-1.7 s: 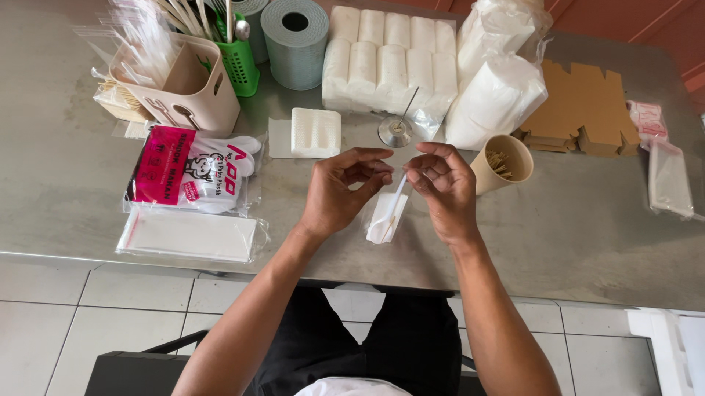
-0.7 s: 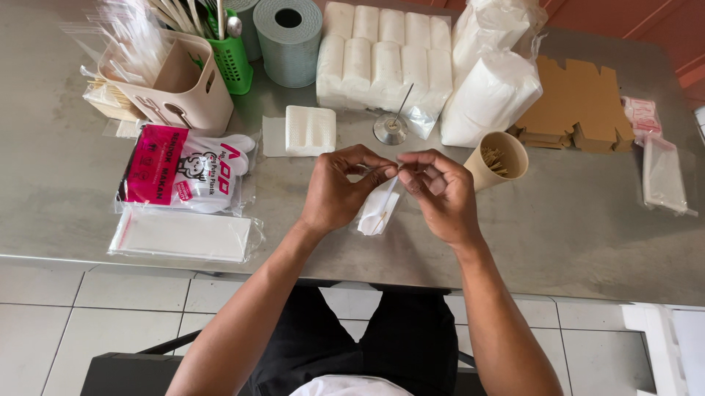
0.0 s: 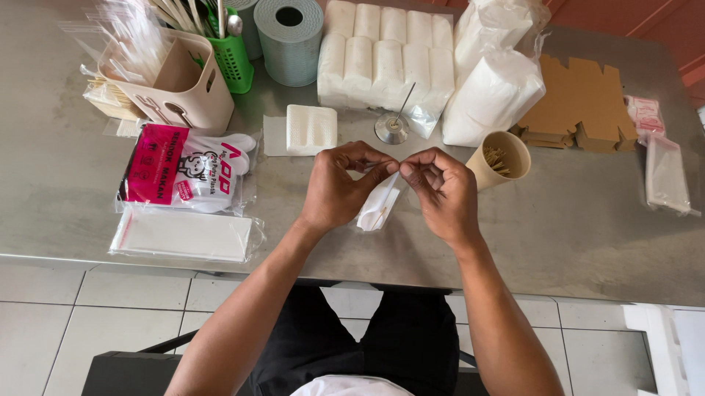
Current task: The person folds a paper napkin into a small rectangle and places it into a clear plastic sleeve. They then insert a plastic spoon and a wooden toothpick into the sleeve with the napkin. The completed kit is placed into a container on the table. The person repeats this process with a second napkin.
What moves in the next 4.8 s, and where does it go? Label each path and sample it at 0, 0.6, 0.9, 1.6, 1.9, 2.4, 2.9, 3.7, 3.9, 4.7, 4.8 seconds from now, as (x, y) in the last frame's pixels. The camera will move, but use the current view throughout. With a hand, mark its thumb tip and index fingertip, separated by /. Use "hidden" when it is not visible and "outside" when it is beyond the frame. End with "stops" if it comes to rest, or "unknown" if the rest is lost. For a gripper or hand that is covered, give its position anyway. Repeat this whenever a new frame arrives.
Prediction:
clear plastic sleeve with napkin, spoon and toothpick: (380, 202) (380, 201) (380, 199) (381, 200) (384, 204) (384, 205) (384, 205) (383, 186) (375, 160) outside outside
left hand: (395, 166)/(396, 161) (395, 165)/(396, 161) (393, 169)/(388, 164) (383, 169)/(389, 164) (377, 165)/(390, 166) (403, 173)/(402, 166) (402, 174)/(402, 166) (372, 209)/(358, 145) (361, 214)/(356, 179) (362, 203)/(361, 190) (363, 204)/(362, 194)
right hand: (403, 166)/(404, 167) (410, 166)/(406, 168) (409, 167)/(405, 169) (411, 167)/(407, 171) (411, 168)/(408, 169) (408, 171)/(407, 172) (409, 173)/(409, 166) (407, 160)/(409, 157) (403, 124)/(408, 123) outside outside

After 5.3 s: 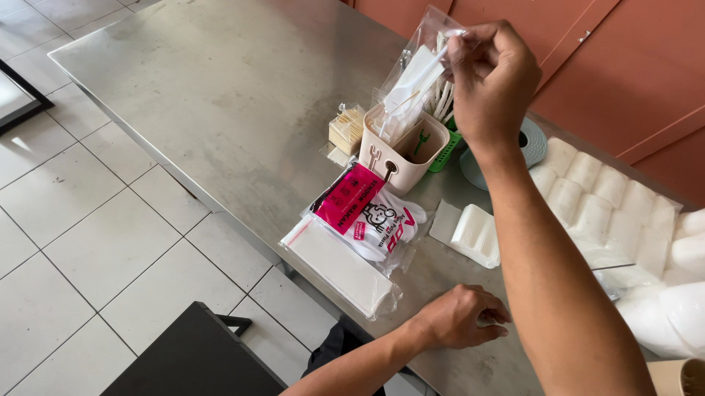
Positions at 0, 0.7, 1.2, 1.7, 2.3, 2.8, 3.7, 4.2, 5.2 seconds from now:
clear plastic sleeve with napkin, spoon and toothpick: (416, 77) (396, 112) (388, 118) (391, 116) hidden hidden hidden hidden hidden
flattened white tissue roll: (477, 234) (477, 234) (477, 234) (477, 234) (477, 234) (477, 234) (477, 234) (477, 234) (551, 332)
left hand: (503, 331)/(505, 322) (492, 326)/(480, 322) (485, 326)/(489, 315) (481, 322)/(476, 318) (497, 324)/(490, 319) (498, 324)/(504, 315) (503, 323)/(502, 316) (465, 279)/(496, 224) (547, 367)/(557, 296)
right hand: (453, 35)/(458, 43) (407, 92)/(411, 100) (397, 109)/(402, 114) (396, 111)/(402, 115) (432, 151)/(441, 141) (534, 313)/(533, 311) (546, 358)/(544, 354) (545, 358)/(546, 353) (591, 366)/(579, 344)

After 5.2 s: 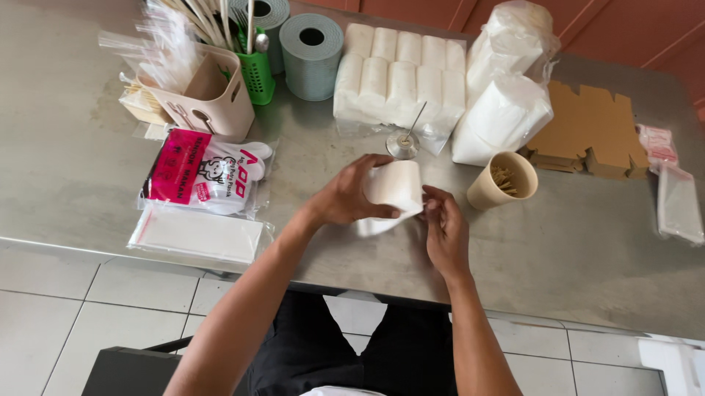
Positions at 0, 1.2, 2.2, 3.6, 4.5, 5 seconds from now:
flattened white tissue roll: (392, 189) (350, 195) (330, 200) (309, 206) (302, 205) (302, 203)
white paper napkin sheet: hidden (414, 208) (417, 214) (444, 223) (416, 216) (429, 218)
left hand: (396, 217)/(389, 158) (353, 226)/(357, 162) (328, 228)/(329, 156) (336, 255)/(343, 182) (356, 191)/(358, 194) (359, 189)/(355, 197)
right hand: (432, 199)/(423, 188) (434, 201)/(439, 193) (448, 207)/(457, 196) (476, 217)/(500, 217) (417, 218)/(428, 208) (372, 190)/(374, 192)

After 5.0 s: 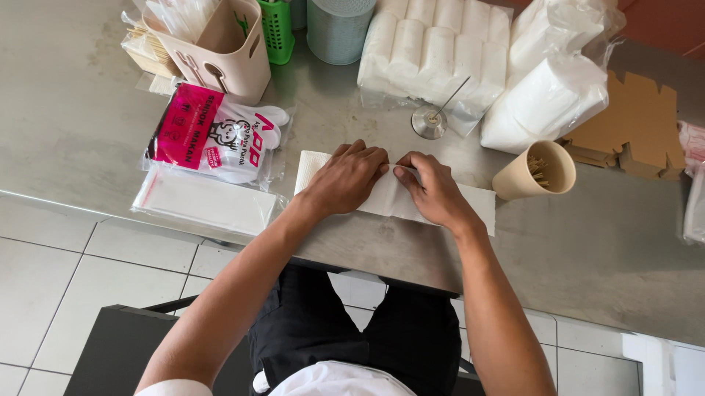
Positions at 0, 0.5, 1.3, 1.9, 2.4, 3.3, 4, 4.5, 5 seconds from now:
flattened white tissue roll: (316, 176) (317, 175) (316, 176) (320, 179) (323, 181) (324, 182) stops
white paper napkin sheet: (454, 205) (454, 203) (447, 205) (431, 216) (430, 216) (424, 218) stops
left hand: (382, 167)/(377, 176) (386, 165)/(376, 176) (384, 164)/(375, 175) (385, 186)/(381, 171) (378, 188)/(383, 178) (379, 187)/(381, 182) (379, 209)/(385, 189) stops
right hand: (395, 170)/(397, 172) (393, 170)/(396, 179) (398, 173)/(401, 180) (392, 196)/(401, 197) (392, 197)/(401, 202) (387, 207)/(406, 193) (390, 215)/(401, 210) (392, 213)/(406, 212) (400, 211)/(413, 211)

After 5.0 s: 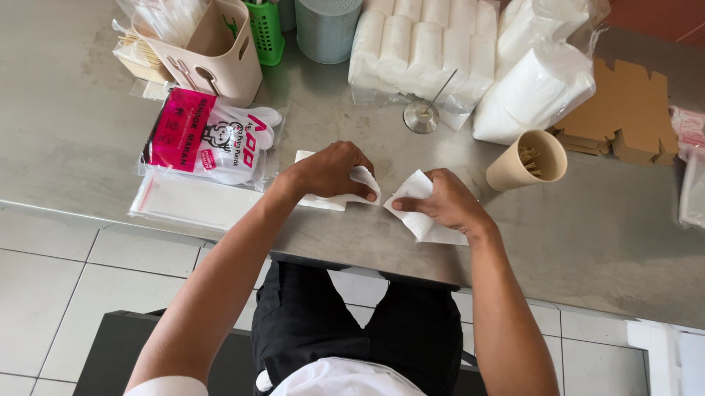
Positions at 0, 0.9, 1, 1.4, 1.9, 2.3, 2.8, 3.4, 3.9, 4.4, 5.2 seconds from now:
flattened white tissue roll: (319, 179) (336, 186) (338, 184) (348, 143) (347, 118) (336, 114) stops
white paper napkin sheet: (419, 213) (417, 214) (418, 214) (420, 214) (419, 212) (422, 212) (421, 202) (413, 197) (404, 210) (410, 202) (407, 218)
left hand: (375, 202)/(380, 181) (320, 215)/(348, 176) (320, 214)/(349, 177) (332, 171)/(363, 134) (329, 145)/(357, 107) (348, 156)/(376, 107) (404, 182)/(400, 157) (404, 198)/(402, 211) (397, 200)/(395, 198) (392, 203)/(394, 188) (394, 205)/(394, 200)
right hand: (394, 206)/(407, 205) (393, 199)/(402, 199) (394, 199)/(402, 199) (395, 198)/(403, 197) (396, 196)/(403, 196) (395, 191)/(409, 197) (410, 161)/(420, 171) (450, 148)/(449, 147) (427, 207)/(439, 185) (423, 208)/(433, 197) (426, 215)/(433, 210)

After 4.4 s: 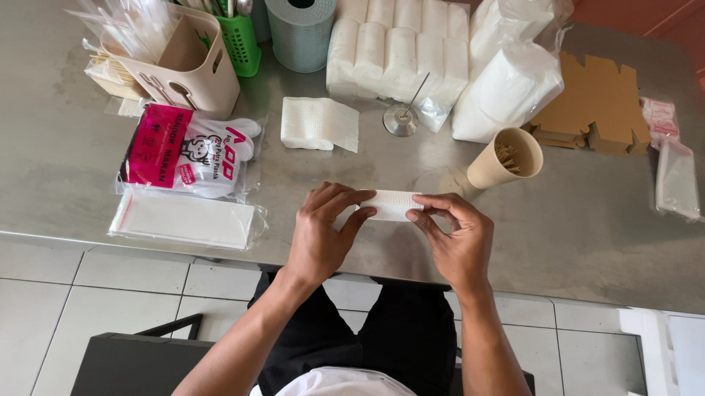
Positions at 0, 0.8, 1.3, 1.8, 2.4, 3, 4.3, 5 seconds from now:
white paper napkin sheet: (391, 206) (388, 222) (390, 225) (389, 224) (392, 213) (382, 232) (386, 202) (384, 203)
left hand: (373, 208)/(375, 193) (375, 210)/(375, 205) (395, 220)/(393, 213) (389, 210)/(388, 202) (388, 215)/(382, 206) (380, 206)/(381, 199) (362, 184)/(364, 184) (367, 199)/(364, 192)
right hand: (404, 211)/(414, 200) (408, 218)/(414, 212) (399, 228)/(408, 211) (395, 230)/(404, 229) (402, 219)/(410, 222) (393, 234)/(398, 231) (407, 197)/(414, 199) (404, 197)/(411, 198)

